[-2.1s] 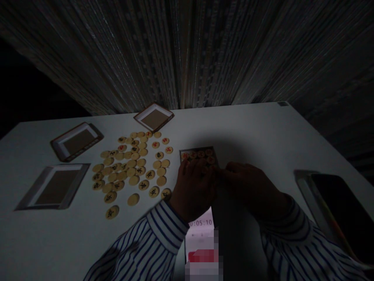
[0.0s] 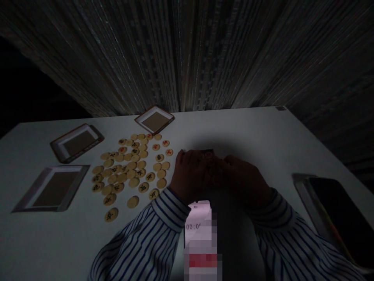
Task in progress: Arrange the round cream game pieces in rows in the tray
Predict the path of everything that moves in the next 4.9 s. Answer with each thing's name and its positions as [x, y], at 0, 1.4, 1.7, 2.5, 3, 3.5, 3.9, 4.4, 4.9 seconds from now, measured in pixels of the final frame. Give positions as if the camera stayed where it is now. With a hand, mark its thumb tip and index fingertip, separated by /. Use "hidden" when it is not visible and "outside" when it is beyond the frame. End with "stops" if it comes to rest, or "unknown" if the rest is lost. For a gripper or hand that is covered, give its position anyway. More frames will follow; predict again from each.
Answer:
left hand: [209, 170]/[209, 157] [207, 168]/[208, 155] [186, 180]/[189, 167] [180, 192]/[183, 186] [174, 194]/[177, 186] [121, 234]/[126, 222] [120, 242]/[124, 230] [147, 223]/[147, 211] [155, 206]/[157, 195]
right hand: [220, 170]/[212, 157] [221, 167]/[213, 155] [221, 166]/[215, 158] [217, 168]/[211, 162] [220, 168]/[217, 158] [224, 183]/[221, 178] [213, 200]/[213, 197] [186, 206]/[180, 196] [161, 201]/[168, 199]

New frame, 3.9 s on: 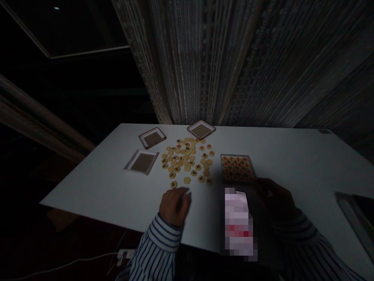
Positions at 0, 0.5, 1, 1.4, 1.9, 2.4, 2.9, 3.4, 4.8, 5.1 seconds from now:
left hand: [187, 197]/[188, 191] [203, 191]/[203, 183] [204, 186]/[206, 178] [204, 185]/[206, 178] [200, 183]/[204, 178] [201, 180]/[204, 175] [212, 180]/[214, 175] [227, 178]/[229, 176] [239, 169]/[242, 169] [225, 167]/[227, 164]
right hand: [255, 182]/[252, 185] [232, 185]/[226, 180] [210, 182]/[212, 184] [209, 182]/[212, 184] [207, 181]/[211, 182] [209, 181]/[211, 180] [217, 183]/[220, 182] [232, 183]/[232, 179] [252, 174]/[248, 169] [255, 174]/[251, 169]

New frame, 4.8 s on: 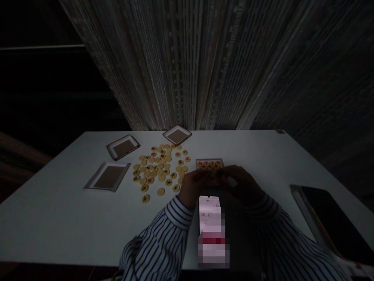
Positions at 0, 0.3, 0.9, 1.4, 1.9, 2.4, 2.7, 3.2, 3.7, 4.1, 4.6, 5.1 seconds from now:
left hand: [209, 175]/[213, 174] [197, 173]/[200, 170] [195, 176]/[200, 171] [198, 177]/[202, 170] stops
right hand: [220, 179]/[218, 173] [225, 178]/[222, 172] [227, 180]/[225, 176] [225, 182]/[223, 178] [224, 183]/[222, 178] [225, 183]/[222, 177] [225, 183]/[222, 179] [225, 183]/[222, 178] [225, 182]/[222, 179] [226, 182]/[222, 177] [228, 186]/[222, 174] [227, 185]/[221, 171]

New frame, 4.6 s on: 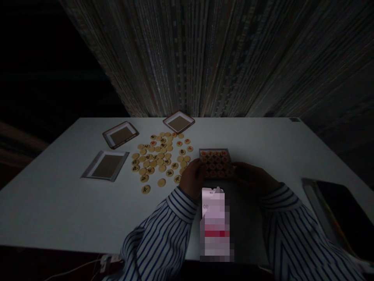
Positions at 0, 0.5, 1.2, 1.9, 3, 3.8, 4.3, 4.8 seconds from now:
left hand: [202, 169]/[206, 162] [201, 170]/[206, 163] [199, 169]/[203, 161] [171, 172]/[172, 166] [177, 184]/[179, 175] stops
right hand: [234, 179]/[227, 165] [232, 177]/[227, 162] [235, 174]/[231, 162] [241, 162]/[240, 161] [207, 177]/[202, 177] [208, 179]/[204, 177] [212, 176]/[208, 171] [220, 174]/[216, 172]

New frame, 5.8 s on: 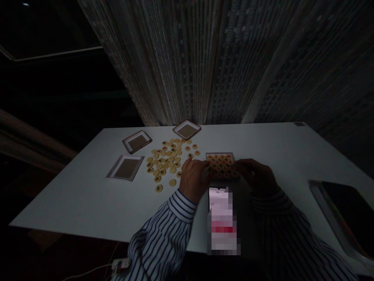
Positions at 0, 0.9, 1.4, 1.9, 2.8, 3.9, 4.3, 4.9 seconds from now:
left hand: [211, 172]/[210, 164] [232, 166]/[232, 158] [230, 168]/[230, 161] [227, 166]/[230, 162] [224, 167]/[225, 165] [227, 170]/[226, 173] stops

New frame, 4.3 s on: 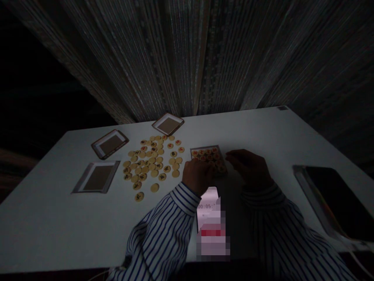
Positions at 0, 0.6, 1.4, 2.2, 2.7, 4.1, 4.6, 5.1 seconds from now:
right hand: [227, 157]/[226, 157] [227, 157]/[226, 157] [225, 167]/[222, 166] [226, 167]/[221, 167] [225, 167]/[221, 167] [225, 168]/[221, 167] [225, 167]/[221, 166] [226, 163]/[222, 161]

